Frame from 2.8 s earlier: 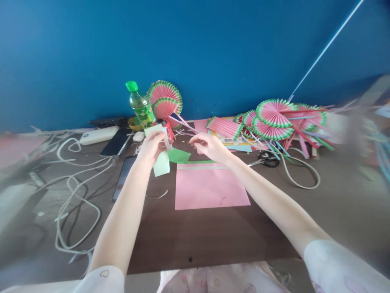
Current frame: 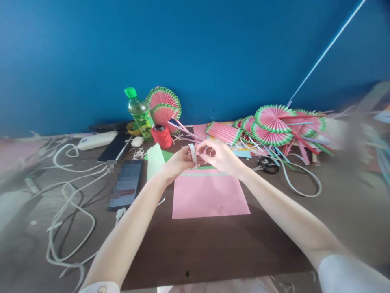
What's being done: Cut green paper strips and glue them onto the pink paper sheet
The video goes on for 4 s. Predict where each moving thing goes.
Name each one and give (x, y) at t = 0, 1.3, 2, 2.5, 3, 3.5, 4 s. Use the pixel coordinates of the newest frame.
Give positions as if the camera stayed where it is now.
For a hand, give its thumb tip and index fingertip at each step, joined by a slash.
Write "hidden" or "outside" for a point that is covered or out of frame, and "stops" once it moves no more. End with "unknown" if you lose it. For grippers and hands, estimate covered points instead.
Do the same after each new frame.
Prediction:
left hand: (200, 166)/(200, 150) (198, 156)/(198, 151) (200, 153)/(198, 149) (201, 155)/(198, 150) (197, 154)/(194, 148) (202, 159)/(201, 152) (198, 155)/(194, 149)

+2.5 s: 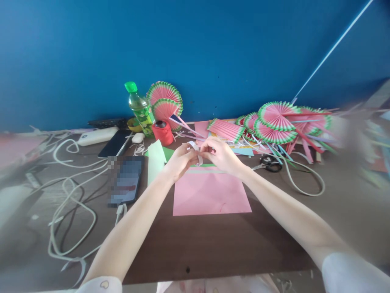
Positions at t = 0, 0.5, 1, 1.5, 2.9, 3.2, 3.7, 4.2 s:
white double-sided tape roll: (196, 151) (194, 151) (196, 151) (194, 149) (190, 150) (194, 150) (208, 161) (191, 144)
left hand: (203, 152)/(199, 147) (199, 151)/(196, 145) (204, 156)/(203, 149) (199, 151)/(196, 145) (193, 149)/(192, 148) (199, 156)/(198, 154) (201, 154)/(208, 154) (187, 147)/(195, 138)
right hand: (201, 153)/(204, 155) (201, 153)/(204, 155) (204, 154)/(204, 156) (203, 152)/(206, 148) (202, 155)/(205, 153) (208, 143)/(213, 140) (215, 138)/(219, 131) (225, 127)/(228, 122)

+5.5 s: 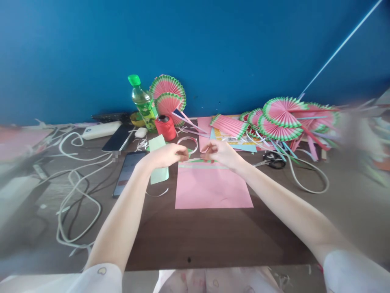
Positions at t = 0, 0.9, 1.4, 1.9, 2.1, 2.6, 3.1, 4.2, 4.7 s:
short white tape strip: (196, 158) (189, 165) stops
left hand: (187, 160)/(186, 162) (182, 164)/(178, 166) (182, 165)/(178, 167) (182, 165)/(178, 168) (183, 166)/(178, 168) (186, 166)/(176, 166) (177, 168)/(175, 165) (186, 154)/(187, 154) (188, 152)/(187, 152)
right hand: (200, 158)/(203, 152) (199, 165)/(198, 163) (200, 165)/(198, 164) (200, 166)/(198, 165) (200, 166)/(197, 165) (200, 166)/(198, 165) (201, 166)/(200, 165) (201, 152)/(201, 154) (209, 143)/(203, 141)

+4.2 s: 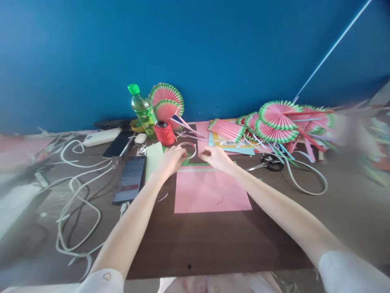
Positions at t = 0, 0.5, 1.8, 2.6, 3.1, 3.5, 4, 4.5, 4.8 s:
white tape strip: hidden hidden hidden (189, 155) (175, 178) (195, 162) (204, 153) (209, 159) (215, 165)
left hand: (186, 159)/(186, 159) (187, 156)/(186, 157) (186, 151)/(187, 154) (185, 146)/(187, 145) (183, 147)/(187, 149) (182, 154)/(188, 151) (193, 159)/(192, 161) (195, 164)/(195, 165) (200, 168)/(201, 169)
right hand: (200, 156)/(200, 159) (207, 147)/(202, 145) (206, 154)/(211, 154) (199, 161)/(194, 169) (188, 182)/(186, 191) (202, 157)/(208, 158) (212, 147)/(219, 147) (219, 154)/(225, 156) (228, 163)/(230, 165)

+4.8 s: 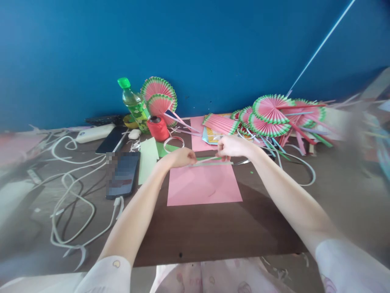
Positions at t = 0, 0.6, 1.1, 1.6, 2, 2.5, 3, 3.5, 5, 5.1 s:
white tape strip: (207, 160) (210, 162) (211, 163) (212, 163) (213, 163) (213, 162) (213, 162) (213, 162) (201, 164) (201, 164)
left hand: (193, 163)/(195, 164) (199, 163)/(196, 165) (200, 163)/(196, 166) (201, 163)/(198, 165) (202, 163)/(199, 166) (202, 163)/(199, 166) (202, 164)/(199, 166) (201, 164)/(195, 163) (188, 150)/(184, 153) (181, 143)/(181, 146)
right hand: (220, 158)/(222, 159) (222, 162)/(226, 165) (223, 162)/(224, 163) (226, 162)/(227, 163) (229, 161)/(226, 164) (227, 162)/(226, 164) (227, 162)/(226, 163) (225, 165)/(235, 160) (226, 158)/(233, 156) (219, 156)/(228, 155)

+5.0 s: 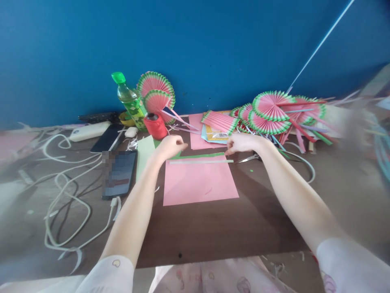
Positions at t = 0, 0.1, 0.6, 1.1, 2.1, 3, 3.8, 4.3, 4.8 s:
white double-sided tape roll: (174, 144) (174, 143) (177, 142) (190, 144) (193, 143) (196, 146) (196, 146) (197, 147) (191, 142)
pink paper sheet with green edge: (200, 179) (200, 179) (193, 183) stops
left hand: (186, 148)/(183, 151) (179, 142)/(179, 145) (178, 149)/(179, 148) (194, 152)/(194, 142) (199, 146)/(196, 140) (195, 143)/(195, 143) (195, 145)/(195, 148) (198, 140)/(196, 143) (196, 146)/(197, 148)
right hand: (226, 156)/(232, 154) (218, 155)/(228, 153) (201, 152)/(206, 154) (195, 148)/(189, 138) (198, 144)/(195, 146) (202, 138)/(198, 138) (202, 144)/(203, 150) (203, 140)/(203, 145) (202, 144)/(203, 150)

